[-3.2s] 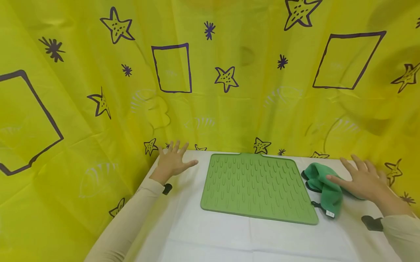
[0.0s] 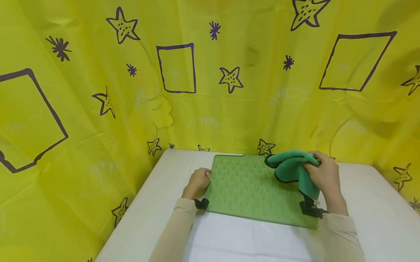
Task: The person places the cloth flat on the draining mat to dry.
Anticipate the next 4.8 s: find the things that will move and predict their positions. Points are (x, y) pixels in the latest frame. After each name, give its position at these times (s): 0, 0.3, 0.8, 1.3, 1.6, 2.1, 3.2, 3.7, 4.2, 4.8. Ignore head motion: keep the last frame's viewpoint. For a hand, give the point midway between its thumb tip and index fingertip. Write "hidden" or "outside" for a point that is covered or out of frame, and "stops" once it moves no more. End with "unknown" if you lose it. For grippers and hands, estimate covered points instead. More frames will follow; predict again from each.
green cloth with black trim: (295, 170) (283, 169) (267, 172) (259, 174) (259, 179) (259, 184) (261, 185) stops
left hand: (212, 176) (212, 176) (212, 176) (212, 176) (212, 176) (212, 176) (237, 182) (238, 187) (234, 177) (231, 167)
right hand: (309, 157) (296, 157) (279, 160) (271, 163) (269, 169) (265, 177) (279, 178) (278, 181) (287, 174) (291, 168)

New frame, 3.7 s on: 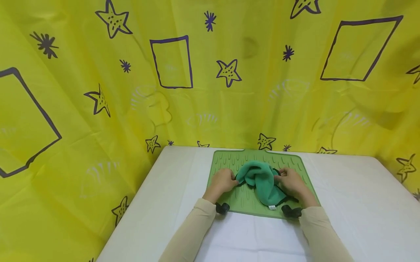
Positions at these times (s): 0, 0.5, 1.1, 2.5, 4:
left hand: (238, 184) (234, 173) (230, 163) (234, 173) (230, 155)
right hand: (279, 176) (288, 169) (292, 163) (293, 181) (294, 164)

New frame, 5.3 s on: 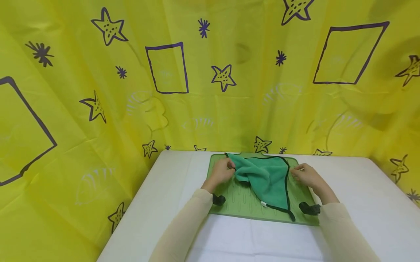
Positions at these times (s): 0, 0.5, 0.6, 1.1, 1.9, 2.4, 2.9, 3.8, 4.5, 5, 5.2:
green cloth with black trim: (266, 180) (266, 179) (266, 179) (265, 178) (259, 175) (258, 176) (256, 185) stops
left hand: (238, 169) (242, 182) (242, 182) (236, 170) (227, 170) (225, 175) (228, 185) (224, 184) (225, 165) stops
right hand: (295, 171) (293, 199) (292, 200) (291, 201) (301, 189) (300, 192) (295, 199) (298, 202) (291, 169) (281, 167) (282, 165)

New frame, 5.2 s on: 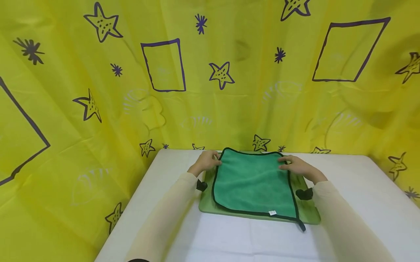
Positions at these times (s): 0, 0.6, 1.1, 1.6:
left hand: (225, 162) (223, 162) (220, 170) (222, 178)
right hand: (281, 164) (280, 163) (283, 174) (292, 191)

